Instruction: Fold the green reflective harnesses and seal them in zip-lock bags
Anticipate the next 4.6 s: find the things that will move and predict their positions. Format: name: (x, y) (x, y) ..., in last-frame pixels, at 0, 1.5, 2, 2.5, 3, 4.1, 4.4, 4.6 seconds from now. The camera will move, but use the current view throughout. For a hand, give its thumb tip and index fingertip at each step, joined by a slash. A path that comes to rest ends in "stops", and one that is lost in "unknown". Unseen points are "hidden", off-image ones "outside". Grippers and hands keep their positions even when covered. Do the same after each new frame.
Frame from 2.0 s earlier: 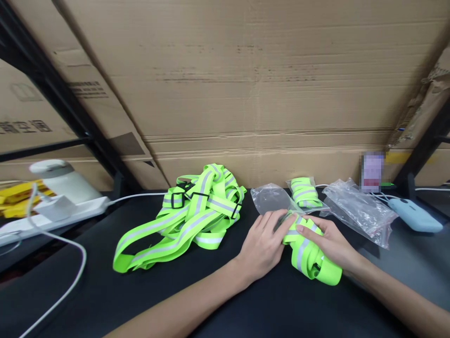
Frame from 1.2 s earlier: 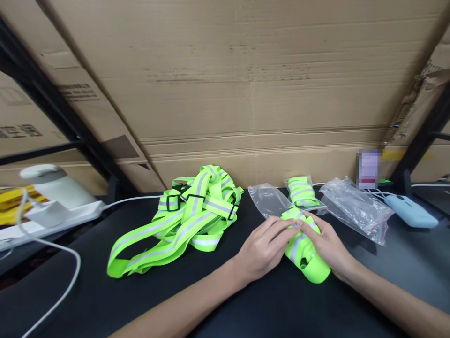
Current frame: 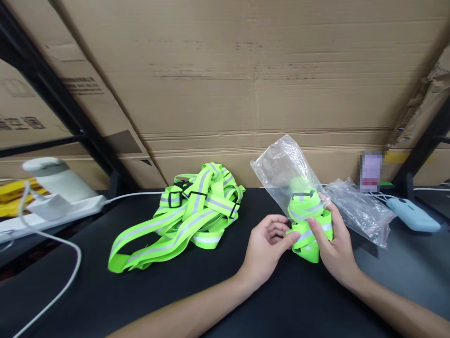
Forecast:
folded green reflective harness: (309, 226) (293, 224) (293, 222) (292, 223) (291, 224) (291, 226) stops
clear zip-lock bag: (288, 176) (279, 179) (287, 181) (295, 188) (293, 196) (280, 215) (279, 214) (283, 213)
left hand: (301, 235)/(288, 223) (298, 231)/(287, 216) (293, 230)/(285, 218) (292, 233)/(281, 227) (292, 236)/(285, 221) (292, 240)/(288, 224) stops
right hand: (309, 219)/(316, 195) (302, 228)/(303, 203) (299, 230)/(301, 209) (299, 233)/(300, 218) (299, 237)/(300, 215) (300, 239)/(304, 230) (301, 241)/(302, 230) (302, 237)/(298, 228)

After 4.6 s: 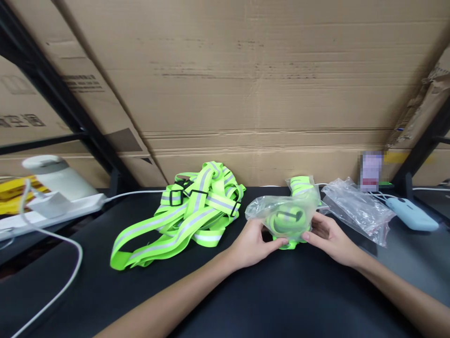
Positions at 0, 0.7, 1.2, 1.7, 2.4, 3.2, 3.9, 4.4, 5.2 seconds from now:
clear zip-lock bag: (283, 212) (294, 198) (286, 203) (287, 201) (286, 204) (284, 209) (284, 208) (284, 209) (291, 213)
left hand: (289, 240)/(290, 223) (289, 251)/(287, 221) (293, 235)/(283, 236) (287, 234)/(291, 215) (285, 225)/(286, 214) (280, 221)/(281, 222) (278, 216)/(280, 220) (278, 223)/(288, 219) (284, 228)/(294, 228)
right hand: (302, 235)/(298, 226) (301, 228)/(292, 220) (306, 217)/(297, 209) (299, 227)/(297, 211) (301, 228)/(295, 223) (294, 235)/(295, 219) (299, 249)/(285, 227) (299, 246)/(286, 234) (297, 241)/(298, 219)

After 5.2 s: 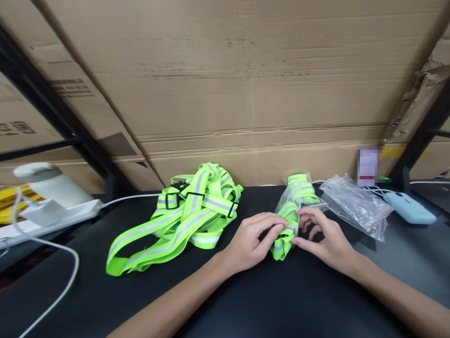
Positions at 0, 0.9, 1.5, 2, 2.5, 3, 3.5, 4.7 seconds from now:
folded green reflective harness: (285, 228) (273, 212) (281, 210) (283, 210) (279, 208) (272, 202) stops
clear zip-lock bag: (288, 211) (273, 206) (282, 212) (284, 214) (280, 211) (272, 205) stops
left hand: (281, 227)/(291, 227) (277, 238)/(280, 238) (276, 232)/(273, 227) (276, 239)/(277, 239) (276, 235)/(275, 237) (261, 226)/(258, 228) (260, 222)/(259, 221) (256, 222)/(259, 223)
right hand: (294, 239)/(295, 217) (294, 234)/(281, 221) (297, 223)/(289, 217) (300, 230)/(298, 223) (292, 227)/(294, 222) (291, 220)/(281, 211) (291, 217)/(286, 217) (297, 215)/(291, 218)

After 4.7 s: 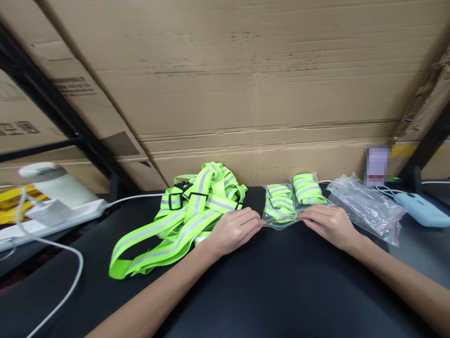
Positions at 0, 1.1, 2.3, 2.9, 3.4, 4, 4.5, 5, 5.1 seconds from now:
left hand: (262, 224)/(265, 225) (264, 219)/(269, 218) (275, 222)/(278, 223) (278, 224)/(279, 224) (278, 224)/(277, 230) (279, 224)/(280, 227) (278, 224)/(278, 226) (280, 226)/(280, 229) (280, 227)/(280, 231)
right hand: (305, 217)/(299, 220) (303, 215)/(300, 214) (296, 220)/(294, 222) (292, 223)/(289, 224) (290, 224)/(288, 227) (292, 225)/(289, 227) (295, 221)/(295, 226) (291, 226)/(289, 229) (290, 228)/(288, 229)

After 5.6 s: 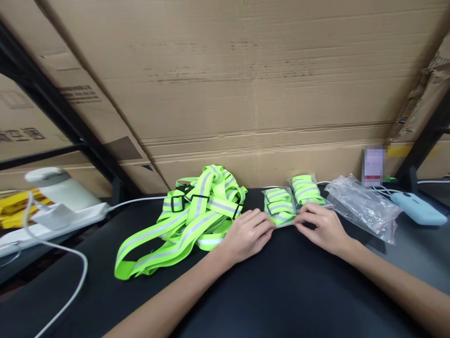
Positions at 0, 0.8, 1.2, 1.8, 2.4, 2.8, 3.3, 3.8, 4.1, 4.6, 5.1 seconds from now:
folded green reflective harness: (279, 206) (279, 206) (277, 206) (277, 207) (276, 208) (277, 206) (280, 205) (275, 193) stops
clear zip-lock bag: (279, 207) (280, 208) (279, 208) (279, 208) (279, 208) (279, 207) (281, 206) (278, 196) stops
loose green reflective harness with black buckles: (207, 200) (207, 200) (207, 200) (207, 200) (207, 200) (207, 200) (207, 200) (207, 200) (207, 200) (209, 200) (241, 226)
left hand: (274, 226)/(275, 228) (277, 226)/(279, 228) (278, 227)/(280, 230) (279, 226)/(280, 229) (276, 228)/(277, 229) (269, 224)/(272, 227) (263, 220)/(268, 225) (266, 218)/(270, 207) (252, 207)/(253, 201) (212, 187)/(206, 177) (294, 268)/(311, 254)
right hand: (297, 220)/(295, 225) (292, 224)/(290, 226) (289, 226)/(287, 228) (291, 225)/(289, 229) (294, 224)/(293, 227) (297, 222)/(294, 226) (300, 219)/(297, 223) (294, 219)/(292, 206) (304, 211)/(302, 203) (320, 197)/(320, 192) (297, 220)/(285, 229)

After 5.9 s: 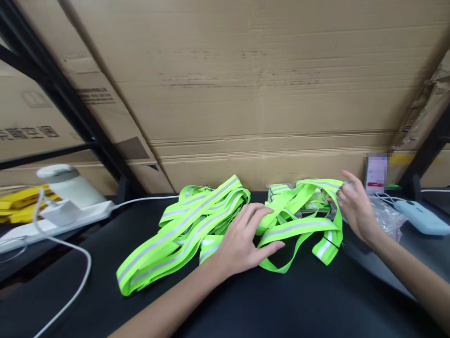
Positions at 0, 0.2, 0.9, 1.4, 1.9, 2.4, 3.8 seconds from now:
loose green reflective harness with black buckles: (302, 221) (295, 221) (285, 250) (289, 248) (285, 252) (289, 259) (293, 226)
left hand: (278, 239)/(274, 215) (266, 219)/(266, 209) (270, 241)/(267, 216) (274, 230)/(265, 205) (271, 233)/(267, 222) (279, 226)/(276, 226) unknown
right hand: (341, 186)/(339, 174) (314, 210)/(322, 180) (308, 240)/(292, 236) (301, 238)/(298, 220) (304, 231)/(316, 245) (288, 301)/(282, 269) (293, 262)/(291, 252)

